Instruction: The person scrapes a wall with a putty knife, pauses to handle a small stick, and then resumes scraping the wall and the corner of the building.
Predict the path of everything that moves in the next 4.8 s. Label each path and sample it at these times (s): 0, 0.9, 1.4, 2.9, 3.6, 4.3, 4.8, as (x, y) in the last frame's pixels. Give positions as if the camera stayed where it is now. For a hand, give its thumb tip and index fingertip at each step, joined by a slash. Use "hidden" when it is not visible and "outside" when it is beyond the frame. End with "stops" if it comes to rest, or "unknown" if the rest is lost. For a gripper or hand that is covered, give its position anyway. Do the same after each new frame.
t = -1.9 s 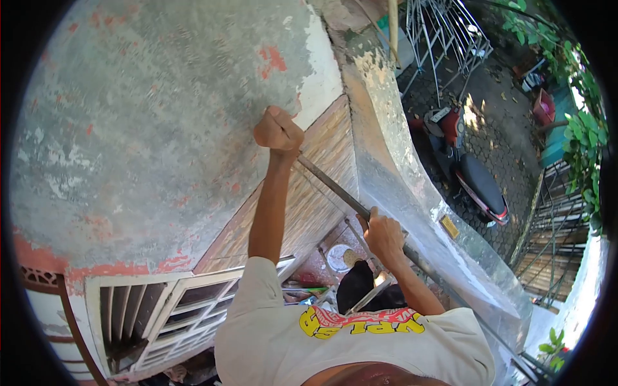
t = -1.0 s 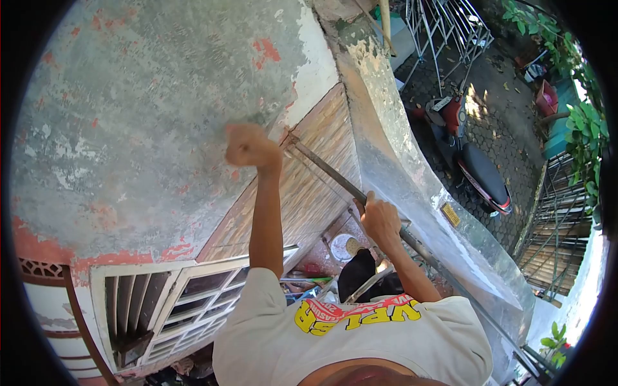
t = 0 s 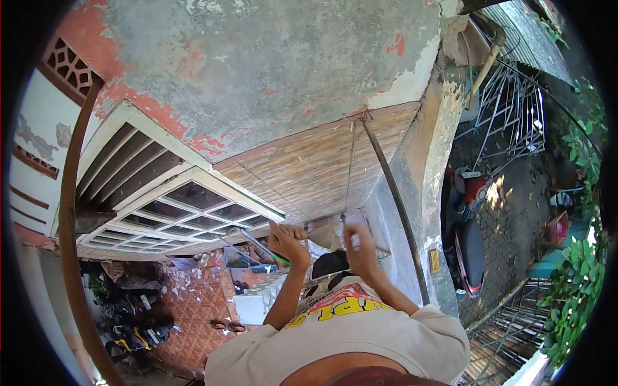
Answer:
metal putty knife with wooden handle: (293, 234) (346, 195) (392, 124) (392, 85) (385, 88) stops
left hand: (269, 222)/(286, 237) (304, 224)/(316, 233) (287, 210)/(297, 218) (383, 88)/(374, 90) (389, 86)/(378, 92) stops
right hand: (346, 236)/(348, 230) (336, 203)/(329, 201) (391, 133)/(389, 124) (384, 93)/(391, 85) (368, 101)/(366, 101) (371, 106)/(370, 106) (369, 107)/(368, 106)

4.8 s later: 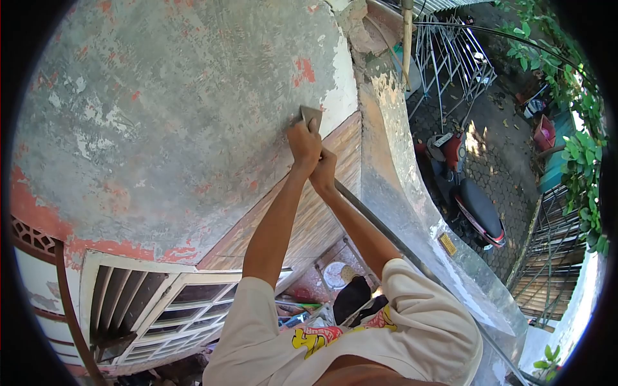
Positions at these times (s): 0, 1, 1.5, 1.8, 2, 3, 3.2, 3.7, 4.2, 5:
metal putty knife with wooden handle: (312, 124) (313, 120) (312, 125) (311, 127) (310, 125) (309, 122) (312, 112) (310, 120) (312, 119) (315, 116)
left hand: (315, 121)/(310, 132) (315, 115)/(310, 127) (315, 120)/(312, 132) (314, 121)/(312, 133) (312, 120)/(310, 132) (313, 117)/(309, 129) (315, 106)/(312, 118) (312, 117)/(307, 129) (316, 113)/(311, 125) (318, 110)/(310, 122)
right hand: (305, 152)/(305, 151) (308, 147)/(307, 148) (313, 154)/(312, 149) (313, 157)/(314, 151) (310, 156)/(311, 150) (309, 153)/(310, 145) (309, 145)/(310, 136) (303, 151)/(302, 153) (306, 144)/(304, 148) (310, 143)/(308, 149)

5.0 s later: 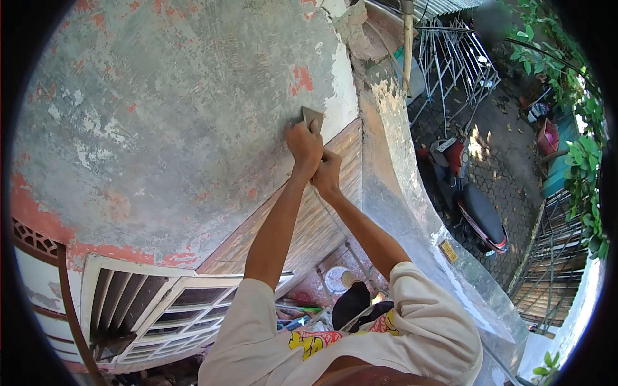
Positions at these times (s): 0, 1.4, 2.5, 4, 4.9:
metal putty knife with wooden handle: (313, 124) (318, 121) (319, 121) (317, 117) (329, 117)
left hand: (316, 119)/(309, 130) (323, 116)/(315, 126) (323, 121)/(317, 131) (322, 114)/(316, 124) (332, 118)/(328, 124)
right hand: (308, 152)/(306, 158) (316, 149)/(312, 146) (315, 151)/(317, 141) (311, 151)/(318, 138) (322, 147)/(324, 140)

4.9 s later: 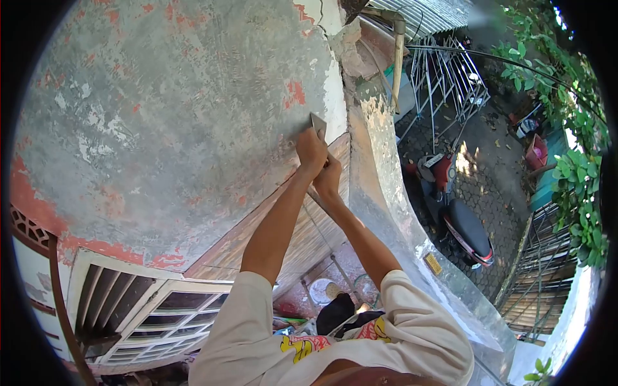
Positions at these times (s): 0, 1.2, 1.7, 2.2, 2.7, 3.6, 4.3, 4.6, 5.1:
metal putty knife with wooden handle: (319, 130) (315, 128) (321, 119) (316, 116) (321, 123) (321, 129) (321, 127) stops
left hand: (322, 131)/(318, 137) (318, 131)/(316, 137) (322, 123)/(319, 129) (319, 116)/(313, 124) (326, 120)/(321, 129) (323, 126)/(321, 135) (323, 125)/(321, 133) (324, 122)/(323, 131) (323, 119)/(321, 129)
right hand: (311, 159)/(313, 152) (310, 156)/(312, 154) (312, 150)/(313, 148) (310, 148)/(312, 141) (320, 151)/(324, 138) (325, 156)/(329, 138) (326, 156)/(329, 137) stops

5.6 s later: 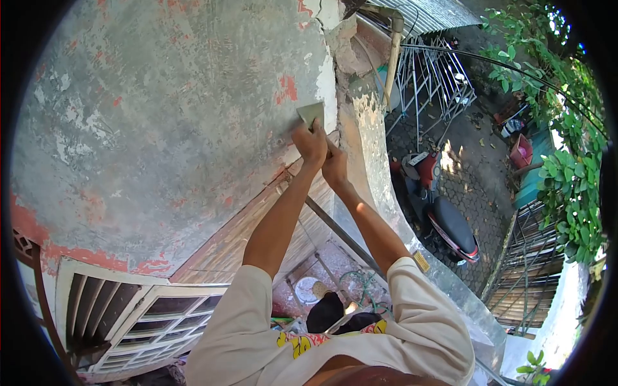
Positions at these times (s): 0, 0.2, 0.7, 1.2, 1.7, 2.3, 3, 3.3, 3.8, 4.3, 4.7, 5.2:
metal putty knife with wooden handle: (313, 121) (312, 122) (313, 119) (313, 127) (318, 114) (317, 118) (319, 117) (317, 118) (299, 166) (282, 314) (288, 332) (279, 331)
left hand: (317, 121)/(312, 130) (316, 120)/(312, 130) (317, 117)/(315, 128) (318, 125)/(314, 135) (321, 115)/(316, 123) (322, 116)/(315, 128) (321, 114)/(318, 126) (320, 116)/(318, 129) (297, 158)/(299, 171) (278, 316)/(282, 316) (283, 330)/(280, 325) (284, 333)/(257, 324)
right hand: (320, 153)/(322, 130) (317, 152)/(321, 129) (320, 152)/(322, 131) (317, 155)/(322, 137) (311, 145)/(315, 133) (315, 147)/(321, 131) (329, 144)/(328, 124) (327, 145)/(327, 125) (311, 181)/(319, 157) (297, 324)/(300, 324) (295, 329)/(296, 334) (293, 339)/(295, 341)

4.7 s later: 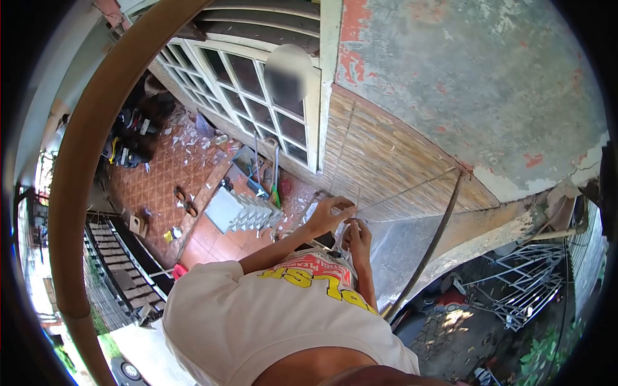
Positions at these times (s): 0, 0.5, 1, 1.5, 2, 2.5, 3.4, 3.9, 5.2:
metal putty knife with wooden handle: (348, 216) (346, 207) (348, 210) (353, 209) (358, 209) (357, 213) (505, 194) (525, 179) (517, 181)
left hand: (353, 211)/(352, 207) (348, 212)/(342, 184) (349, 214)/(348, 190) (354, 214)/(353, 190) (358, 213)/(360, 189) (360, 214)/(360, 191) (505, 192)/(498, 194) (524, 182)/(517, 180) (518, 184)/(511, 185)
right hand: (354, 221)/(346, 223) (344, 223)/(337, 226) (342, 228)/(339, 230) (347, 228)/(343, 230) (361, 226)/(349, 229) (354, 226)/(349, 224) (491, 197)/(498, 202) (507, 181)/(515, 182) (502, 187)/(510, 186)

